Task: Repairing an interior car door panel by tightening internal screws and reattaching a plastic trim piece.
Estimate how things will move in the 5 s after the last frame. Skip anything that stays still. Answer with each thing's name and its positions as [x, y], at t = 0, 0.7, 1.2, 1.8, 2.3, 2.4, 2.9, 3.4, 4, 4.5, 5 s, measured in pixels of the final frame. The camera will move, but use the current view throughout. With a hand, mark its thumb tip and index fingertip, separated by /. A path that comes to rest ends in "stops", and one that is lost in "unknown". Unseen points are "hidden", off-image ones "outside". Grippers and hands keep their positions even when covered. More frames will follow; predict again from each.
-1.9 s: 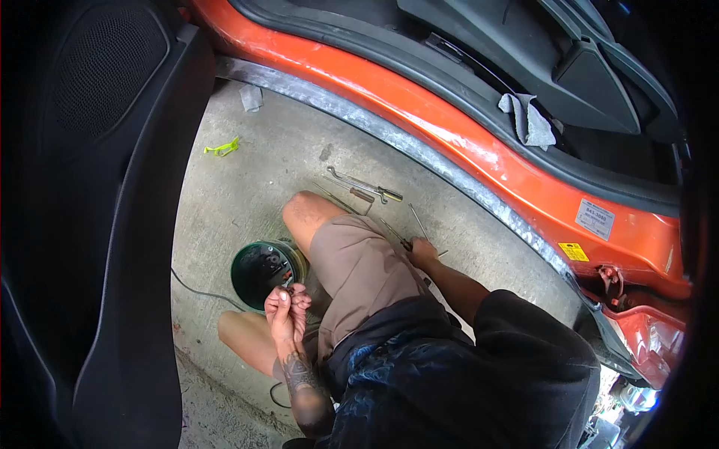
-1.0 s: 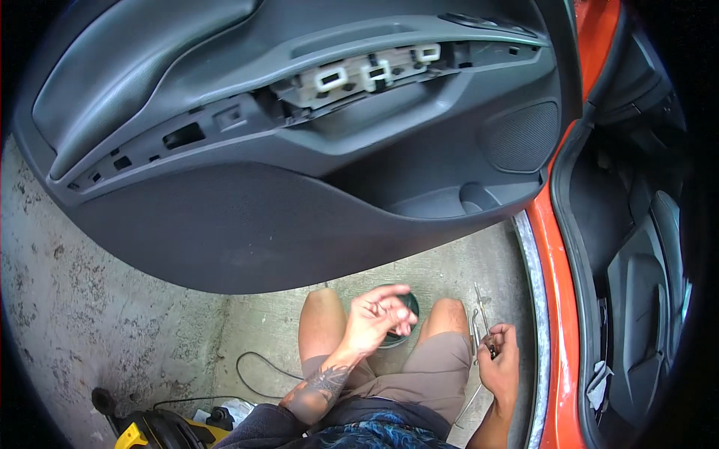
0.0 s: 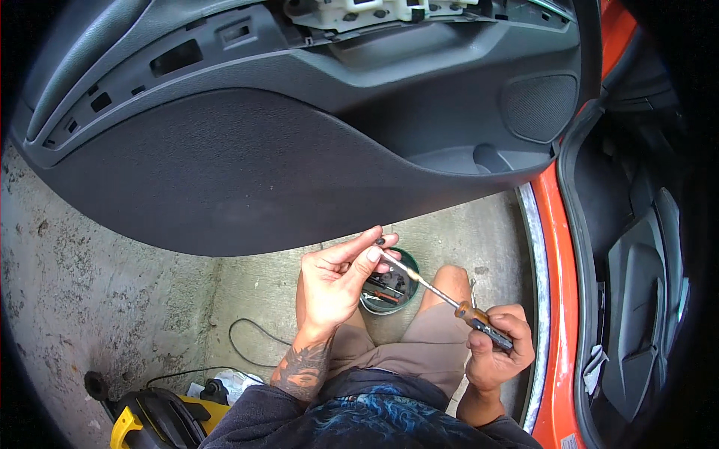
screwdriver with amber and black handle: [455, 305] [448, 302] [421, 301] [427, 277] [442, 205] [448, 193] [438, 176] [416, 146] [418, 196] [387, 302] [480, 302]
small black screw: [380, 241] [376, 239] [365, 226] [350, 145] [332, 41] [336, 40] [323, 43] [304, 35] hidden hidden hidden
left hand: [376, 250]/[380, 227] [377, 256]/[380, 237] [366, 241]/[370, 228] [355, 174]/[364, 150] [317, 80]/[331, 49] [305, 68]/[329, 37] [283, 87]/[312, 36] [242, 99]/[292, 35] [242, 97]/[273, 32] [241, 124]/[282, 44] [336, 278]/[338, 258]
right hand: [466, 337]/[491, 317] [454, 331]/[477, 319] [423, 335]/[443, 318] [420, 335]/[463, 328] [400, 288]/[461, 261] [395, 274]/[447, 244] [373, 256]/[416, 224] [346, 237]/[374, 198] [362, 271]/[405, 234] [391, 338]/[407, 316] [474, 309]/[479, 300]

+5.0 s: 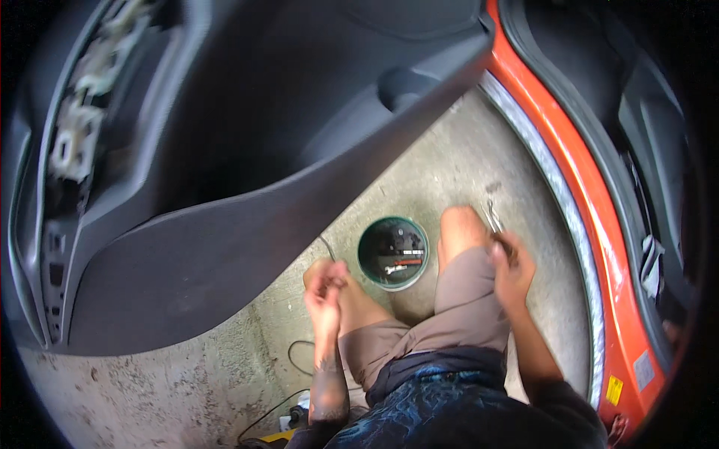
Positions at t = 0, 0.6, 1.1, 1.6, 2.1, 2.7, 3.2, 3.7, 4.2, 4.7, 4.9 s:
screwdriver with amber and black handle: [498, 238] [466, 222] stops
dark gray interior car door panel: [152, 196] [152, 196] [152, 196] [157, 168] [144, 170] [150, 169] [163, 166] [193, 181] [155, 144] [143, 186] [166, 182]
left hand: [337, 282]/[331, 261] [263, 254]/[257, 218] [268, 232]/[279, 220] [279, 201]/[280, 185] [283, 202]/[289, 191] [269, 192]/[284, 182] [277, 207]/[271, 194] [228, 279]/[229, 248] [175, 304]/[188, 280] [205, 309]/[217, 280] [225, 292]/[251, 243]
right hand: [494, 248]/[497, 235] [471, 239]/[463, 233] [378, 207]/[373, 171] [189, 246]/[240, 186] [184, 259]/[226, 192] [218, 260]/[226, 191] [246, 246]/[260, 182] [323, 221]/[319, 217] [293, 219]/[270, 212] [295, 229]/[263, 230] [325, 212]/[295, 209]

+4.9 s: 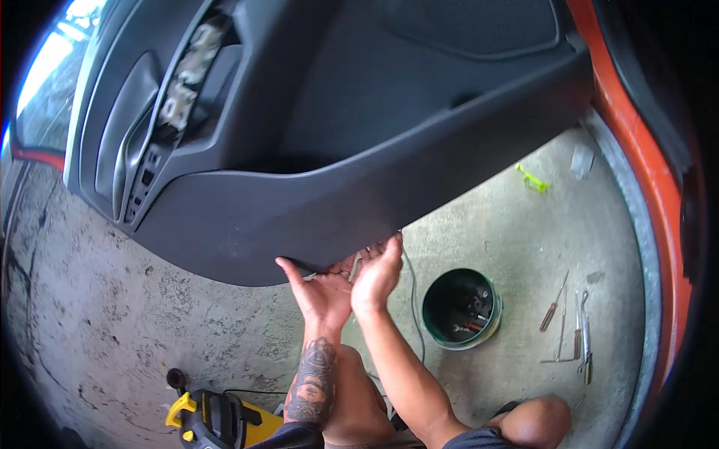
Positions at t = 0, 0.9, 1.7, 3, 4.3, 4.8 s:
dark gray interior car door panel: [247, 152] [232, 144] [221, 149] [240, 155] [279, 212] [244, 149]
left hand: [275, 260]/[324, 237] [289, 261]/[351, 225] [294, 262]/[355, 221] [292, 255]/[349, 219] [286, 254]/[340, 218] [285, 265]/[336, 234]
right hand: [396, 232]/[372, 221] [211, 78]/[210, 63] [228, 132]/[235, 67] [220, 145]/[211, 77] unknown

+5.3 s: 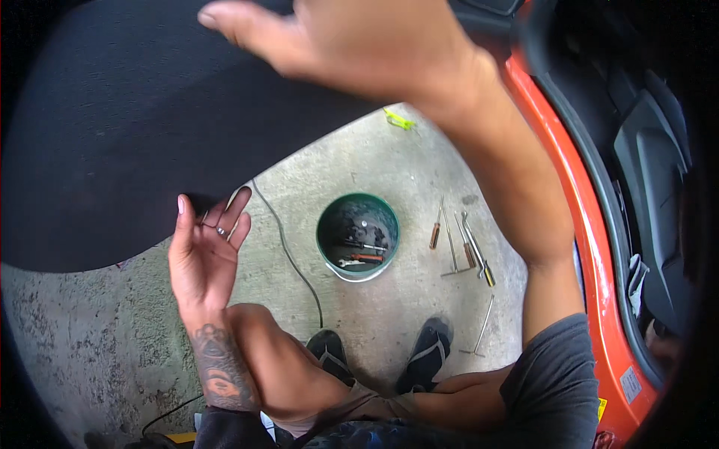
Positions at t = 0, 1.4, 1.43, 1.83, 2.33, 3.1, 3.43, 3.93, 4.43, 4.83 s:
screwdriver with amber and black handle: [437, 222] [437, 222] [437, 222] [437, 222] [437, 222] [437, 222] [437, 222] [437, 222] [443, 220] [536, 163]
small black screw: hidden hidden hidden hidden [292, 204] [241, 207] [258, 234] [254, 236] [260, 234] [260, 232]
left hand: [174, 197]/[218, 179] [344, 310]/[329, 272] [343, 298]/[327, 257] [321, 229]/[308, 218] [286, 195]/[287, 207] [218, 200]/[225, 216] [231, 209]/[246, 220] [245, 224]/[249, 223] [250, 215]/[253, 204] [228, 237]/[256, 222]
right hand: [263, 21]/outside [360, 238]/[360, 232] [360, 240]/[359, 230] [340, 234]/[340, 232] [378, 158]/[382, 157] [271, 192]/[280, 190] [260, 248]/[269, 231] [423, 172]/[421, 173] [437, 216]/[436, 222] [529, 197]/[534, 172]

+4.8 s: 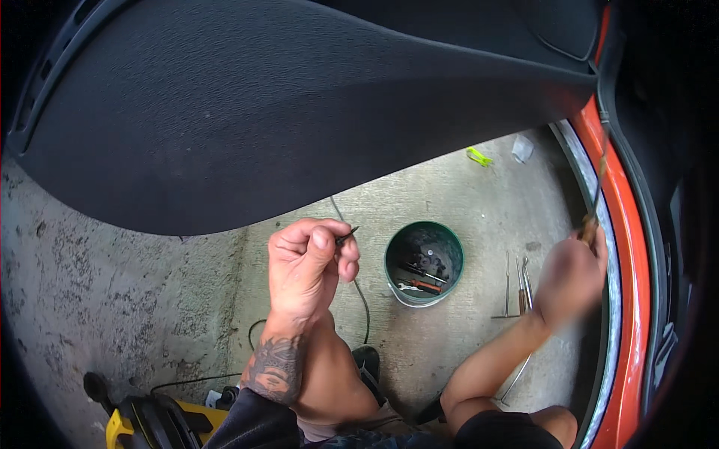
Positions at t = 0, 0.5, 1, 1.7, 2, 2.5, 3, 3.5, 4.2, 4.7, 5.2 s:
screwdriver with amber and black handle: [593, 211] [455, 298] [436, 284] [365, 307] hidden hidden hidden hidden hidden hidden hidden
small black screw: [346, 236] [346, 223] [334, 218] [275, 201] outside outside outside outside hidden hidden hidden
left hand: [316, 234]/[343, 226] [338, 242]/[338, 214] [338, 239]/[335, 215] [279, 218]/[272, 198] [228, 42]/outside outside outside outside outside outside outside
right hand: [583, 243]/[591, 220] [470, 338]/[510, 299] [450, 324]/[487, 298] [377, 349]/[418, 329] [450, 365]/[650, 353] unknown

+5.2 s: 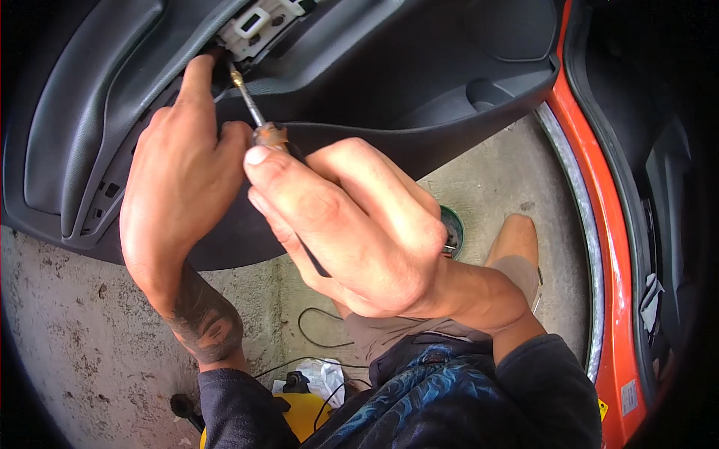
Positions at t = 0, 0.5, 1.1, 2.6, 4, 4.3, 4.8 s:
screwdriver with amber and black handle: [263, 127] [271, 116] [253, 112] [264, 109] [275, 96] [271, 98] [247, 86]
left hand: [226, 124]/[202, 68] [230, 131]/[205, 71] [229, 129]/[209, 71] [275, 140]/[231, 87] [312, 106]/[233, 61] [313, 82]/[257, 77] [282, 92]/[260, 56]
right hand: [286, 191]/[269, 151] [284, 185]/[282, 132] [267, 162]/[284, 105] [287, 178]/[284, 109] [310, 155]/[293, 90] [306, 153]/[284, 84] [272, 138]/[240, 81]

